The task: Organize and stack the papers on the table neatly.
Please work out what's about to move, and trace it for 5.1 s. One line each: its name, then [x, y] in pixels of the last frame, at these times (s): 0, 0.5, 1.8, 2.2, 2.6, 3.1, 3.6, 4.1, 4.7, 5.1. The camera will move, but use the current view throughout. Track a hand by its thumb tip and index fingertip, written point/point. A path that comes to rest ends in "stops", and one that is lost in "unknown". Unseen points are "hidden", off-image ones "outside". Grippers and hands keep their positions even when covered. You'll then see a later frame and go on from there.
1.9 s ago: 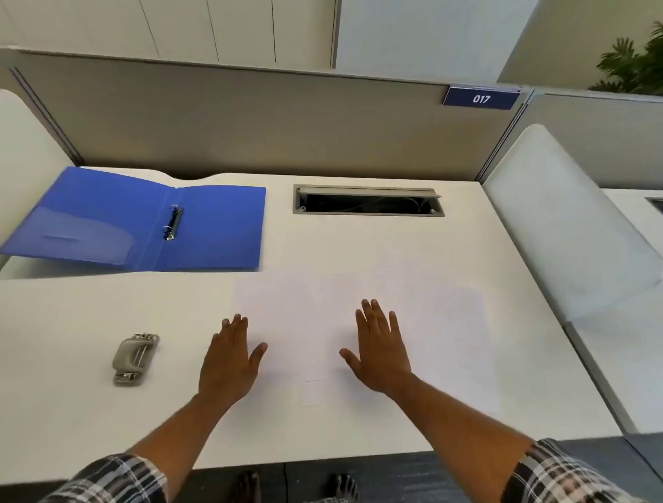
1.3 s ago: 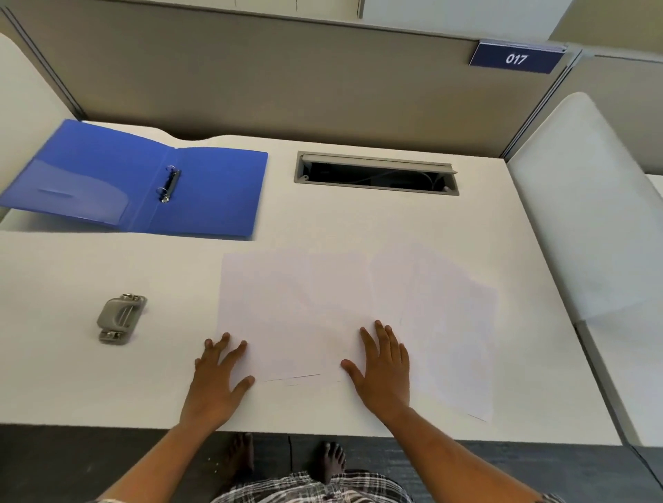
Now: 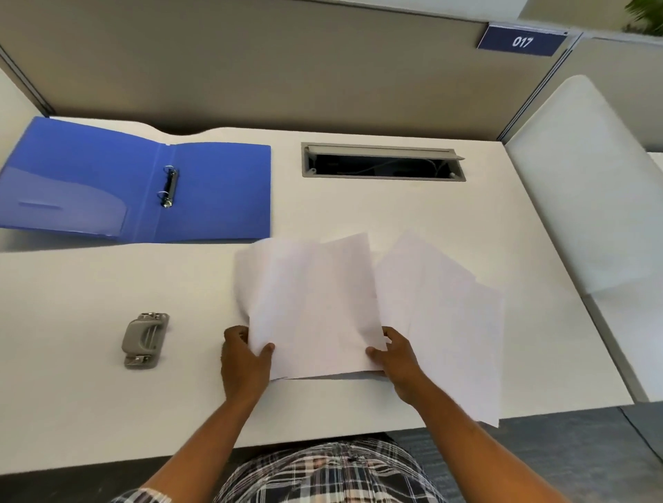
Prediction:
stack of white paper: [311, 308] [329, 327] [329, 339] [339, 257] [337, 271] [328, 285] [303, 335] [296, 331] [318, 332] [310, 332]
loose white paper sheets: [443, 322] [443, 322] [443, 322] [443, 322] [443, 322] [443, 322] [423, 304] [403, 291] [381, 300] [400, 294]
left hand: [275, 346]/[249, 332] [304, 352]/[271, 332] [297, 320]/[292, 315] [288, 281]/[274, 269] [290, 283]/[272, 268] [278, 287]/[279, 286] [262, 324]/[253, 318] [256, 324]/[246, 308] [273, 329]/[267, 312] [267, 327]/[262, 310]
right hand: [369, 351]/[369, 333] [357, 347]/[363, 330] [355, 306]/[366, 330] [382, 274]/[385, 265] [370, 281]/[379, 265] [374, 279]/[379, 263] [390, 325]/[412, 302] [386, 324]/[410, 297] [400, 324]/[440, 306] [434, 308]/[441, 299]

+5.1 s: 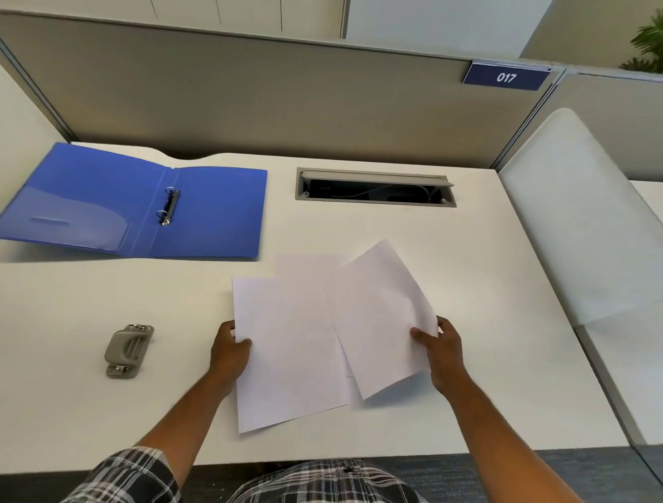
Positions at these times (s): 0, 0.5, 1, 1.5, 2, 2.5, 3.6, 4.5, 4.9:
stack of white paper: [288, 351] [272, 360] [301, 355] [308, 340] [325, 344] [334, 318] [337, 269] [335, 285] [324, 288]
loose white paper sheets: [381, 316] [323, 321] hidden hidden hidden hidden hidden hidden hidden
left hand: [245, 344]/[242, 326] [253, 322]/[254, 327] [255, 341]/[246, 329] [270, 332]/[268, 313] [281, 329]/[277, 311] [295, 309]/[293, 295] [295, 256]/[281, 241] [282, 271]/[287, 265] [277, 263]/[236, 240]
right hand: [412, 332]/[420, 323] [358, 344]/[370, 332] [354, 339]/[366, 343] [329, 345]/[357, 327] [345, 345]/[359, 319] [368, 315]/[379, 293] [368, 262]/[392, 241] [377, 274]/[411, 243] [374, 278]/[374, 273]

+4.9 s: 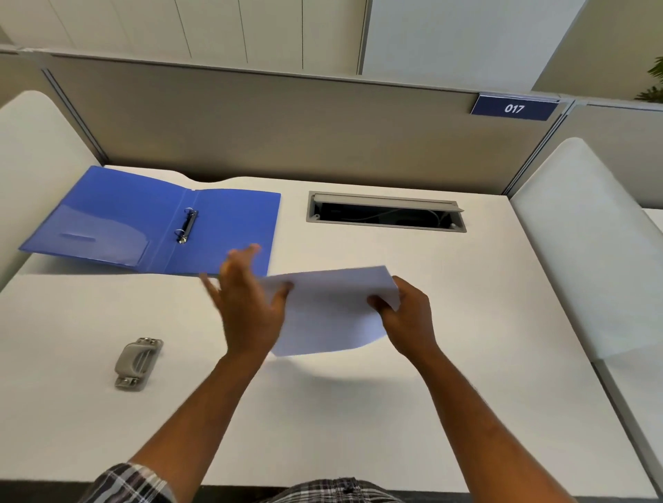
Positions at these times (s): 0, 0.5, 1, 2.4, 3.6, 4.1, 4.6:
stack of white paper: [326, 309] [326, 302] [322, 316] [322, 281] [318, 322] [321, 310] [317, 313]
left hand: [281, 283]/[244, 260] [263, 312]/[255, 302] [273, 327]/[265, 314] [272, 299]/[270, 290] [269, 318]/[267, 307] [277, 313]/[273, 301] [271, 301]/[271, 295]
right hand: [377, 301]/[376, 297] [377, 314]/[378, 321] [373, 335]/[380, 324] [364, 304]/[369, 304] [352, 329]/[354, 319] [351, 325]/[355, 315] [350, 317]/[350, 307]

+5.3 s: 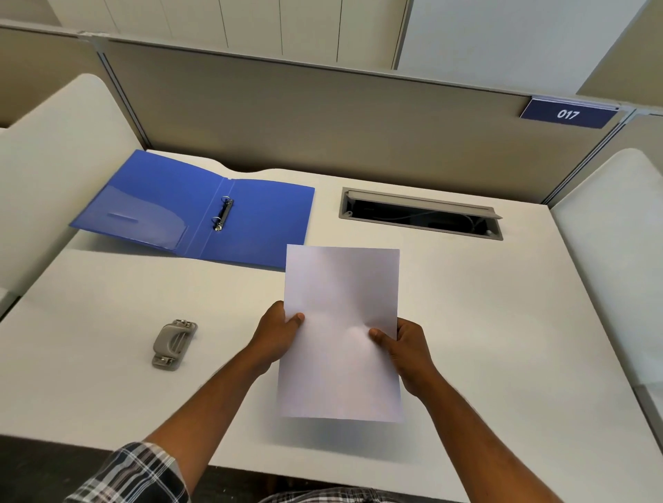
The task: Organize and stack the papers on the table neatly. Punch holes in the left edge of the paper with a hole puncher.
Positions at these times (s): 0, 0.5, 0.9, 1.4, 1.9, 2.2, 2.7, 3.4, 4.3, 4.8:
stack of white paper: [341, 332] [334, 342] [324, 346] [338, 350] [382, 376] [395, 388] [384, 385] [373, 378] [373, 372] [373, 370]
gray metal hole punch: [174, 343] [174, 343] [170, 344] [227, 331] [315, 355] [326, 361] stops
left hand: [298, 311]/[297, 309] [206, 325]/[204, 323] [169, 331]/[161, 345] [226, 320]/[221, 340] [314, 346]/[299, 364] [324, 350]/[315, 364] [323, 352]/[316, 363] [323, 352]/[316, 358] stops
right hand: [370, 333]/[370, 326] [360, 343]/[360, 338] [349, 345]/[350, 341] [363, 350]/[364, 346] [410, 382]/[410, 377] [421, 389]/[422, 385] [411, 385]/[410, 383] [399, 378]/[399, 375] [399, 374]/[399, 369] [400, 371]/[399, 367]

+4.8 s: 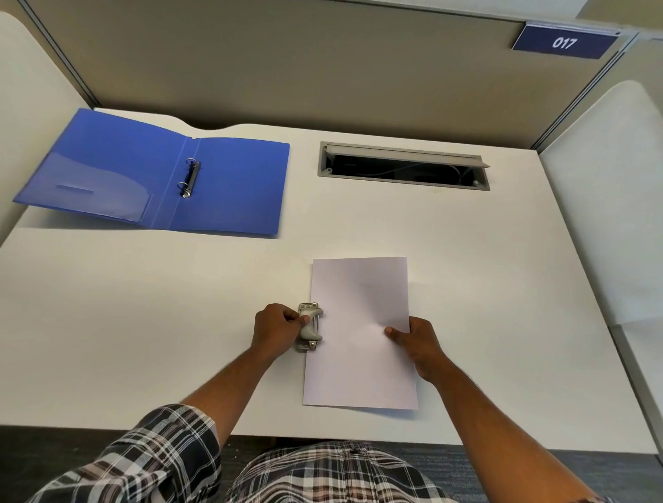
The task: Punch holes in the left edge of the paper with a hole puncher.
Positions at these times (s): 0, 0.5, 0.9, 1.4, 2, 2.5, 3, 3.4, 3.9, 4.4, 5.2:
stack of white paper: [359, 331] [359, 331] [358, 331] [358, 332] [358, 332] [358, 332] [366, 332] [366, 332] [367, 334] [367, 334] [355, 299]
gray metal hole punch: [309, 326] [309, 326] [309, 326] [308, 326] [307, 326] [304, 327] [282, 323] [248, 320] [187, 311] [142, 312] [141, 312]
left hand: [308, 317]/[301, 323] [308, 317]/[301, 323] [306, 319]/[299, 323] [307, 323]/[295, 324] [307, 319]/[296, 326] [302, 318]/[293, 321] [279, 316]/[271, 316] [243, 312]/[236, 313] [177, 307]/[171, 305] [128, 305]/[128, 301] [317, 289]/[311, 275]
right hand: [386, 330]/[386, 326] [384, 331]/[385, 328] [384, 331]/[385, 328] [383, 330]/[385, 328] [383, 331]/[384, 327] [384, 332]/[385, 329] [391, 333]/[391, 329] [390, 333]/[391, 329] [392, 332]/[392, 329] [390, 331]/[392, 327] [382, 306]/[383, 299]

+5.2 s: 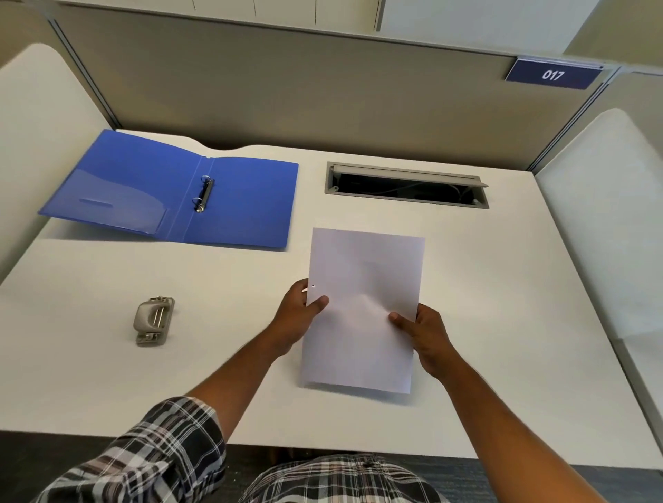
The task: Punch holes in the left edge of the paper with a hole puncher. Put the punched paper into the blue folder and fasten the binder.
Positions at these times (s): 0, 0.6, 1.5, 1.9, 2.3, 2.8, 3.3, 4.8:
stack of white paper: [363, 309] [376, 294] [357, 307] [356, 296] [356, 292] [366, 281] [376, 287] [383, 324]
blue ring binder: [184, 194] [184, 194] [184, 194] [184, 194] [184, 194] [186, 195] [221, 222] [301, 281]
left hand: [326, 298]/[319, 285] [327, 299]/[328, 292] [303, 307]/[308, 306] [272, 281]/[276, 277] [244, 237]/[243, 239] [241, 237]/[238, 239] [279, 265]/[276, 262] [224, 306]/[219, 308]
right hand: [389, 315]/[390, 309] [397, 312]/[404, 300] [386, 317]/[386, 309] [383, 306]/[384, 299] [380, 299]/[382, 293] [389, 288]/[390, 282] [399, 299]/[400, 291] [409, 332]/[409, 323]

